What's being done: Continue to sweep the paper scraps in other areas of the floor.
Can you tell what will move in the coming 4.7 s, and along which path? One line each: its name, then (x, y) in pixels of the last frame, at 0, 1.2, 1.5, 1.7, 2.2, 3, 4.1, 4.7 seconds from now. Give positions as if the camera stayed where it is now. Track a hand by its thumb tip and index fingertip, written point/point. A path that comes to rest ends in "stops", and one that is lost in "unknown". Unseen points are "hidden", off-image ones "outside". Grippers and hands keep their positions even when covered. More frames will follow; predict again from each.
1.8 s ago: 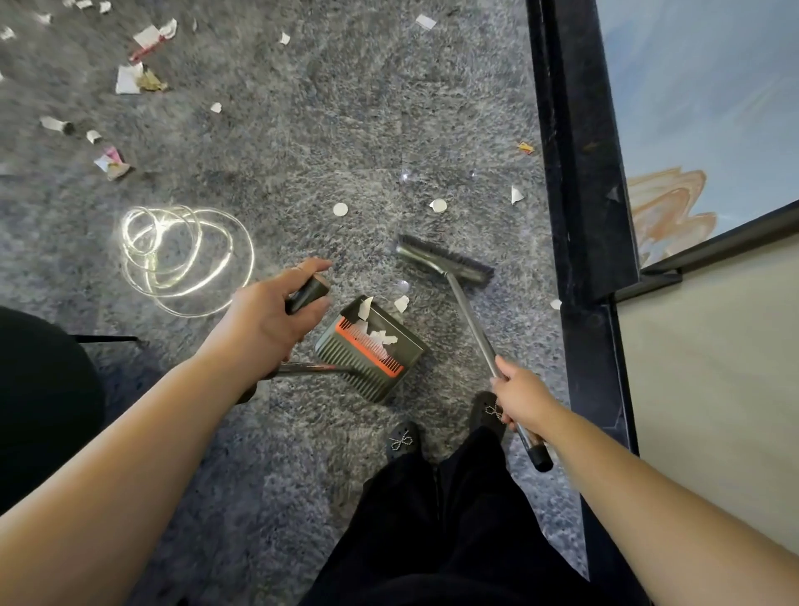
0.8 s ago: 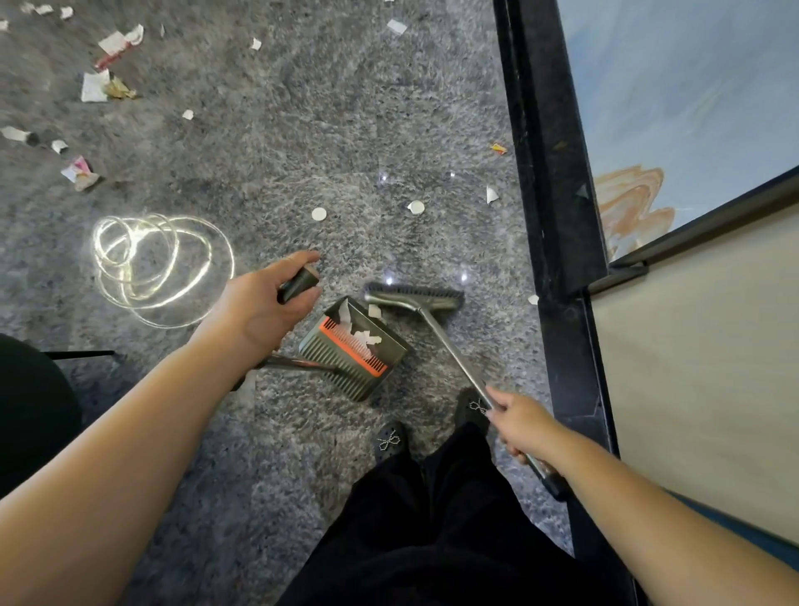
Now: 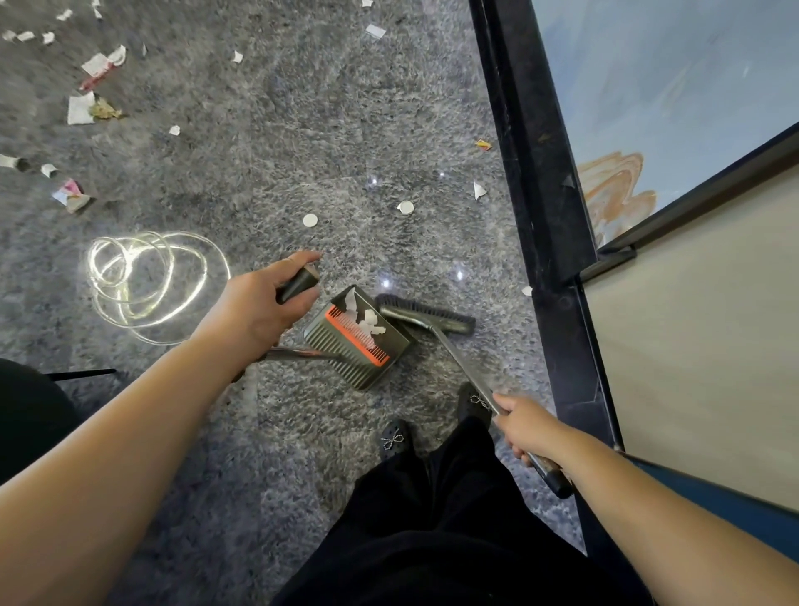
broom with metal handle: (457, 356) (589, 324) (582, 324) (606, 307) (573, 327) (586, 206) (524, 81) (473, 119)
green dustpan with orange comb: (357, 337) (538, 276) (545, 272) (546, 272) (551, 274) (478, 177) (440, 29) (422, 40)
left hand: (318, 286)/(320, 251) (533, 213)/(543, 182) (531, 216)/(541, 185) (535, 220)/(544, 189) (541, 217)/(547, 187) (423, 117)/(425, 83) (395, 6)/outside (392, 6)/outside
right hand: (496, 416)/(491, 388) (607, 365)/(603, 354) (620, 378)/(608, 359) (635, 358)/(628, 343) (606, 368)/(594, 352) (609, 235)/(608, 232) (539, 101)/(543, 104) (484, 147)/(491, 147)

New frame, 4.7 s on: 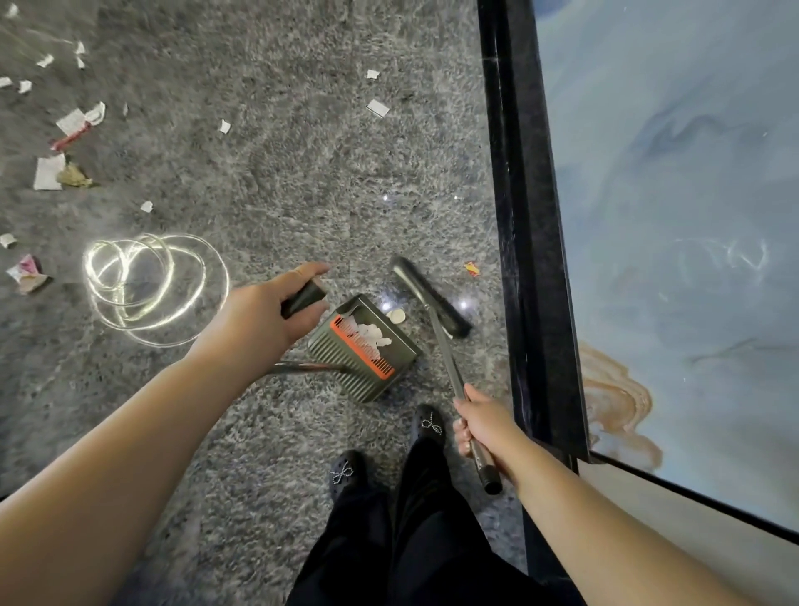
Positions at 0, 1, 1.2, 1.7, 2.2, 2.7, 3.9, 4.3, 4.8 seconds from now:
broom with metal handle: (446, 350) (474, 331) (502, 309) (489, 310) (443, 354) (412, 356) (341, 346) (298, 301) (225, 352)
green dustpan with orange comb: (362, 349) (342, 344) (348, 334) (350, 326) (337, 350) (305, 363) (253, 377) (153, 392) (91, 394)
round white paper scrap: (397, 316) (397, 316) (397, 316) (397, 316) (397, 316) (390, 320) (322, 347) (257, 362) (247, 365)
triangular white paper scrap: (461, 325) (461, 325) (461, 325) (461, 325) (415, 337) (407, 342) hidden hidden hidden
small orange scrap: (472, 269) (472, 269) (472, 269) (469, 268) (402, 307) hidden (302, 339) (229, 361) (217, 364)
left hand: (325, 302)/(329, 262) (314, 295)/(319, 255) (319, 297)/(322, 255) (322, 297)/(328, 258) (302, 303)/(311, 265) (280, 304)/(292, 267) (190, 348)/(182, 301) (39, 361)/(24, 318) outside
right hand: (452, 406)/(464, 383) (485, 403)/(495, 367) (506, 361)/(517, 335) (497, 353)/(504, 334) (466, 407)/(470, 381) (432, 397)/(434, 375) (378, 391)/(380, 363) (331, 331)/(332, 310) (256, 373)/(259, 357)

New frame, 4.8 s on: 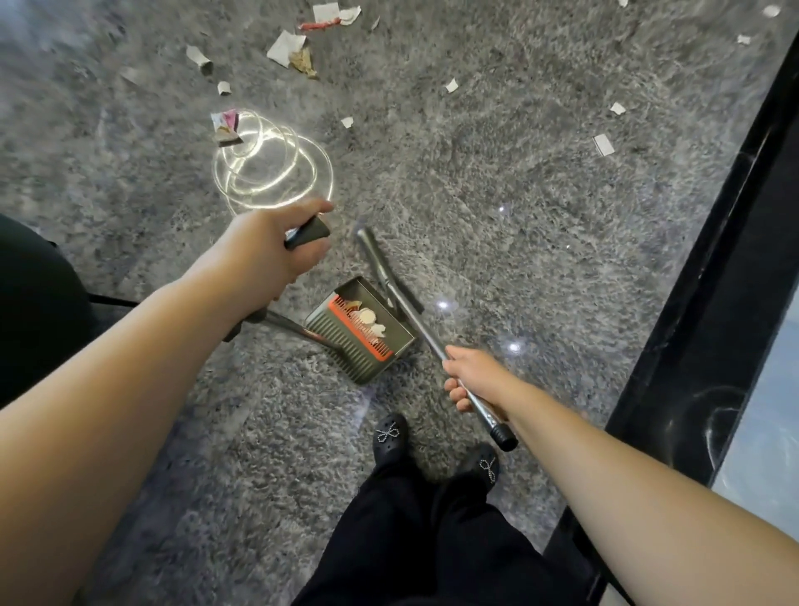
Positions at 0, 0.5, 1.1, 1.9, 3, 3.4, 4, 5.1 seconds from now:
broom with metal handle: (421, 327) (446, 321) (602, 213) (644, 4) outside outside outside outside
green dustpan with orange comb: (361, 330) (347, 328) (496, 169) outside outside outside outside outside
round white paper scrap: (366, 316) (354, 312) (499, 162) outside outside outside hidden hidden
small orange scrap: (353, 305) (333, 299) (503, 124) outside outside outside hidden hidden
left hand: (323, 240)/(333, 200) (300, 263)/(306, 221) (467, 79)/(471, 35) outside outside outside outside outside
right hand: (445, 367)/(442, 347) (471, 369)/(472, 343) (629, 253)/(620, 241) (669, 30)/(655, 37) outside outside outside outside/(751, 1)

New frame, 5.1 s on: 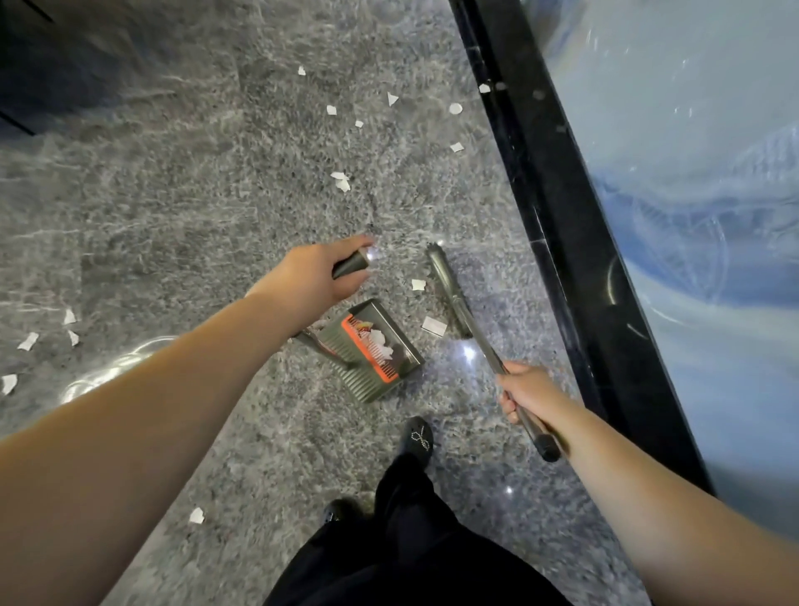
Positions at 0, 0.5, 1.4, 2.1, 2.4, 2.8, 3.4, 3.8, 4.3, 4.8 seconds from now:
broom with metal handle: (479, 337) (440, 354) (440, 301) (424, 318) (445, 320) (436, 338) (430, 300) (411, 318) (419, 273) (423, 303)
green dustpan with orange comb: (370, 351) (383, 337) (343, 289) (343, 290) (345, 291) (348, 293) (358, 290) stops
rectangular white paper slip: (434, 326) (385, 341) (373, 314) (369, 314) (370, 313) (370, 314) (370, 314) (370, 314) (370, 313) hidden
square white paper scrap: (418, 285) (418, 285) (411, 279) (384, 283) (384, 280) (383, 272) (381, 253) (381, 253) (381, 253) (387, 263)
left hand: (366, 268)/(373, 236) (356, 280)/(365, 245) (328, 222)/(337, 191) (338, 224)/(345, 194) (341, 224)/(346, 194) (345, 225)/(349, 195) (346, 228)/(354, 197) stops
right hand: (495, 379)/(492, 363) (466, 396)/(461, 375) (456, 337)/(452, 325) (450, 366)/(442, 347) (470, 360)/(465, 349) (472, 389)/(472, 362) (444, 339)/(446, 321) (431, 360)/(430, 339) (432, 313)/(430, 300) (441, 350)/(430, 336)

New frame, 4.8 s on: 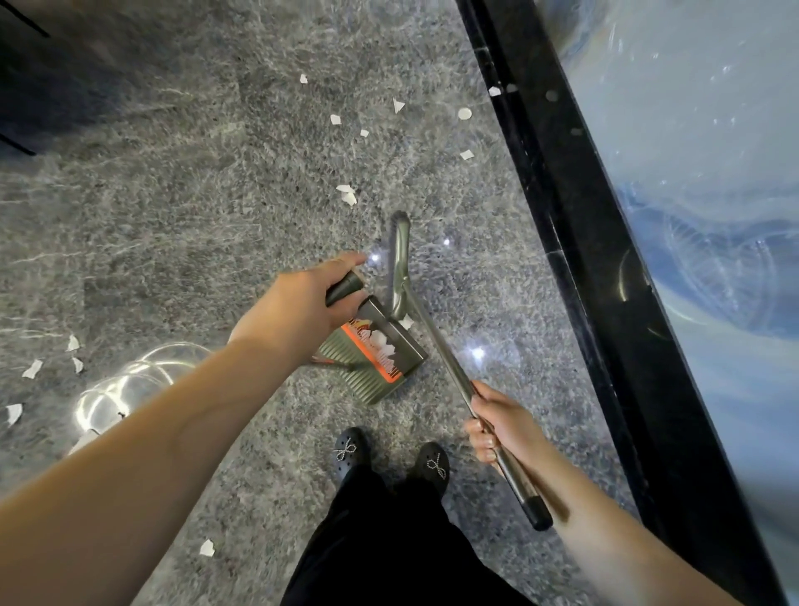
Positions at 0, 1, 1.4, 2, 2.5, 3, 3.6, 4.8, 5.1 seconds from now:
broom with metal handle: (443, 350) (442, 364) (425, 330) (383, 156) (355, 82) (310, 93) (301, 56) outside outside
green dustpan with orange comb: (371, 351) (351, 365) (276, 321) (242, 135) (229, 45) (206, 3) outside outside outside
left hand: (360, 291)/(366, 251) (345, 289)/(353, 254) (231, 278)/(228, 234) (200, 81)/(196, 48) outside outside outside outside outside
right hand: (465, 405)/(452, 385) (461, 414)/(456, 386) (450, 382)/(439, 360) (412, 185)/(407, 181) (373, 98)/(378, 102) (317, 114)/(327, 116) (318, 74)/(322, 75) outside outside

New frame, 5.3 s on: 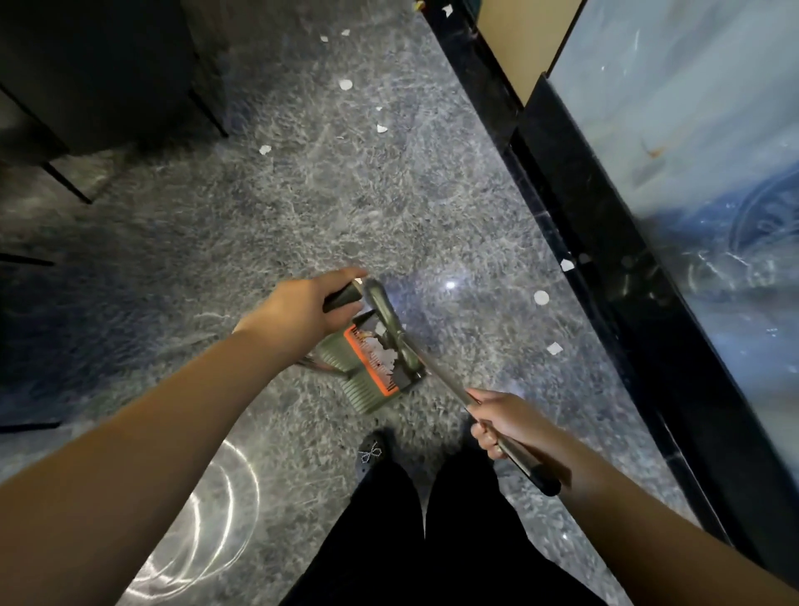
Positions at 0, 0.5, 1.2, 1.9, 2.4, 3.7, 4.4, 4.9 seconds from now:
broom with metal handle: (437, 370) (460, 328) (416, 354) (413, 275) (370, 219) (489, 320) (703, 331) (710, 282)
green dustpan with orange comb: (370, 362) (356, 344) (342, 351) (298, 297) (293, 224) (370, 309) (591, 279) (658, 241)
small white paper scrap: (357, 279) (357, 279) (357, 279) (357, 279) (292, 195) hidden hidden hidden
left hand: (355, 303)/(364, 267) (336, 285)/(349, 252) (317, 300)/(330, 263) (260, 239)/(257, 207) (263, 196)/(252, 153) (358, 256)/(365, 218) (573, 226)/(589, 189) (645, 203)/(659, 167)
right hand: (469, 410)/(461, 389) (476, 363)/(474, 346) (444, 386)/(436, 371) (434, 298)/(431, 290) (392, 238)/(385, 232) (511, 368)/(495, 359) (721, 379)/(702, 365) (727, 315)/(719, 310)

